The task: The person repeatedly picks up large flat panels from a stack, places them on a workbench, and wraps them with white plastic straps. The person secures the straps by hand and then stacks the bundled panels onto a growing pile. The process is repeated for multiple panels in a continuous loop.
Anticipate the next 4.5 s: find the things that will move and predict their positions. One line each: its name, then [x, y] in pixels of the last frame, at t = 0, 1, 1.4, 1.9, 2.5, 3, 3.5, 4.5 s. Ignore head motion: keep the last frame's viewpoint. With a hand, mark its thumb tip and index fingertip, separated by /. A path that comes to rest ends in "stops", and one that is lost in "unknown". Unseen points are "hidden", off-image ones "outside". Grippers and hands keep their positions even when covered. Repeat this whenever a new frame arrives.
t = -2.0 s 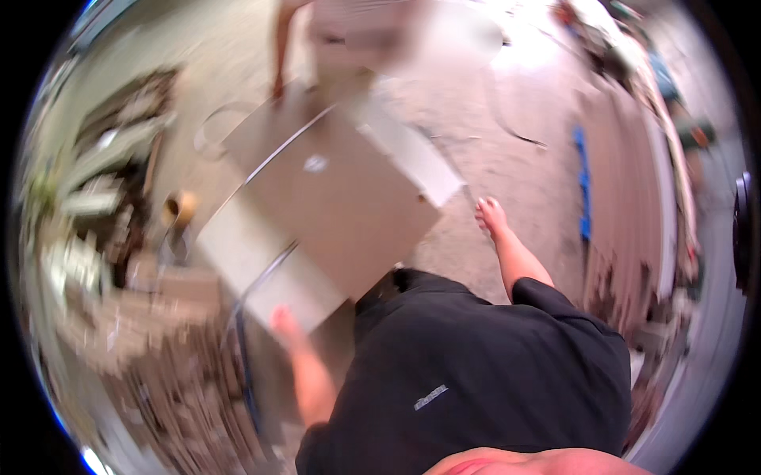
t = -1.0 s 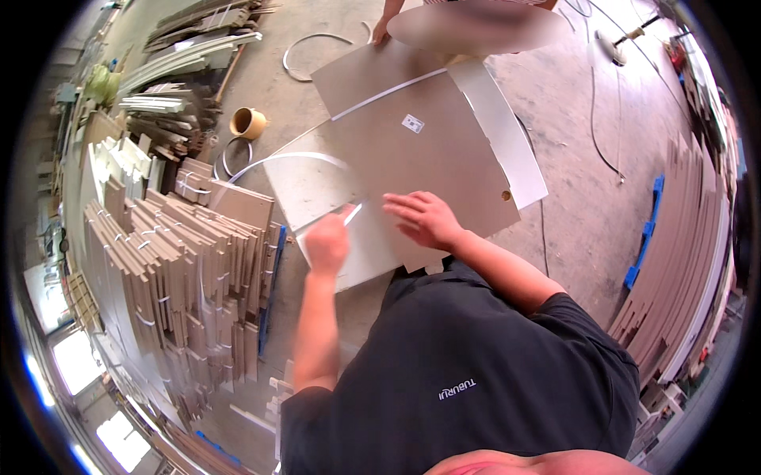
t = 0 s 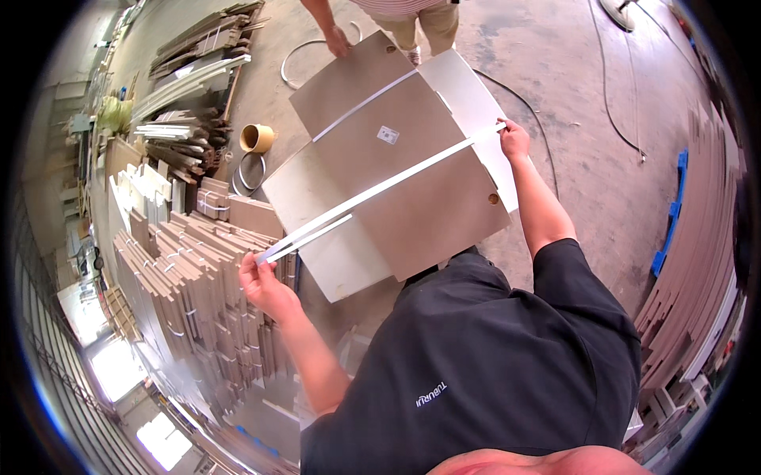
white plastic strap: [380, 188] [437, 177] [404, 181] stops
large taupe flat panel: hidden [411, 468] [411, 468] [411, 468] [411, 468] [413, 471] outside outside
left hand: [261, 262]/[252, 254] [402, 262]/[395, 251] [422, 325]/[417, 315] [445, 381]/[442, 376] [462, 434]/[464, 430] [455, 436]/[459, 430] [476, 432]/[480, 424] [439, 428]/[440, 414]
right hand: [502, 126]/[499, 119] [515, 184]/[515, 185] [496, 213]/[503, 221] [454, 275]/[458, 269] [391, 335]/[395, 324] [390, 378]/[390, 372] [461, 429]/[450, 442] [480, 456]/[469, 449]

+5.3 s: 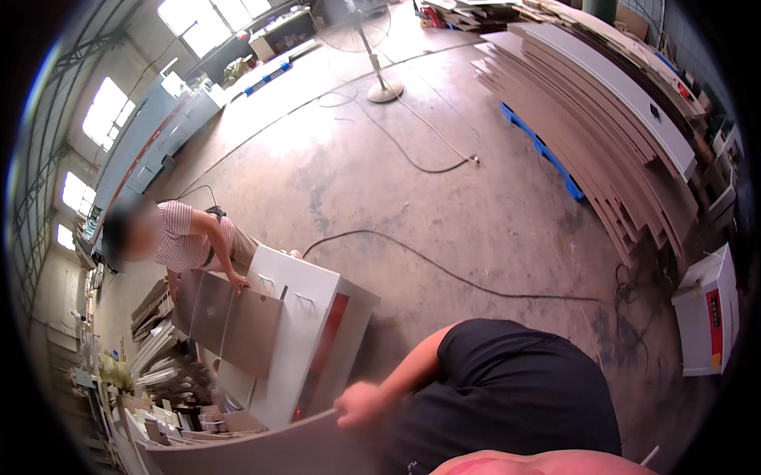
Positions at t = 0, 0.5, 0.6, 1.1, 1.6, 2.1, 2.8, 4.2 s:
large taupe flat panel: [285, 451] [284, 440] [294, 436] [305, 423] [332, 406] [335, 367] [315, 341] [302, 310]
left hand: [344, 414]/[354, 409] [345, 458]/[357, 449] outside/[359, 465] outside/[356, 472] [346, 462]/[356, 458] [389, 445]/[385, 449] [368, 413]/[358, 415] outside
right hand: [344, 422]/[347, 412] [357, 416]/[360, 408] [359, 413]/[365, 405] [372, 405]/[382, 400] [390, 387]/[400, 386] [411, 362]/[417, 362] [391, 336]/[397, 329] [411, 426]/[409, 420]

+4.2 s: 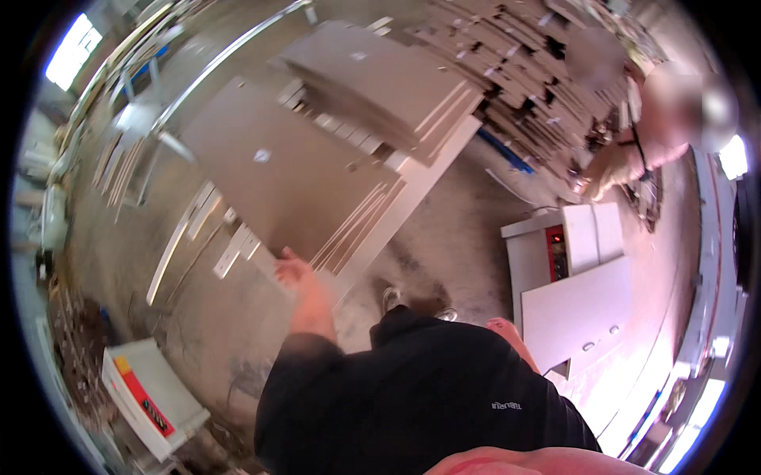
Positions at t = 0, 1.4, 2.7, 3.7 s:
large taupe flat panel: [285, 172] [312, 226] [578, 259] [568, 301]
left hand: [287, 252]/[278, 264] [294, 301]/[307, 284] [560, 248]/[555, 251] [512, 286]/[519, 271]
right hand: [488, 323]/[488, 320] [411, 278]/[425, 270] [550, 360]/[540, 354] [535, 370]/[525, 377]

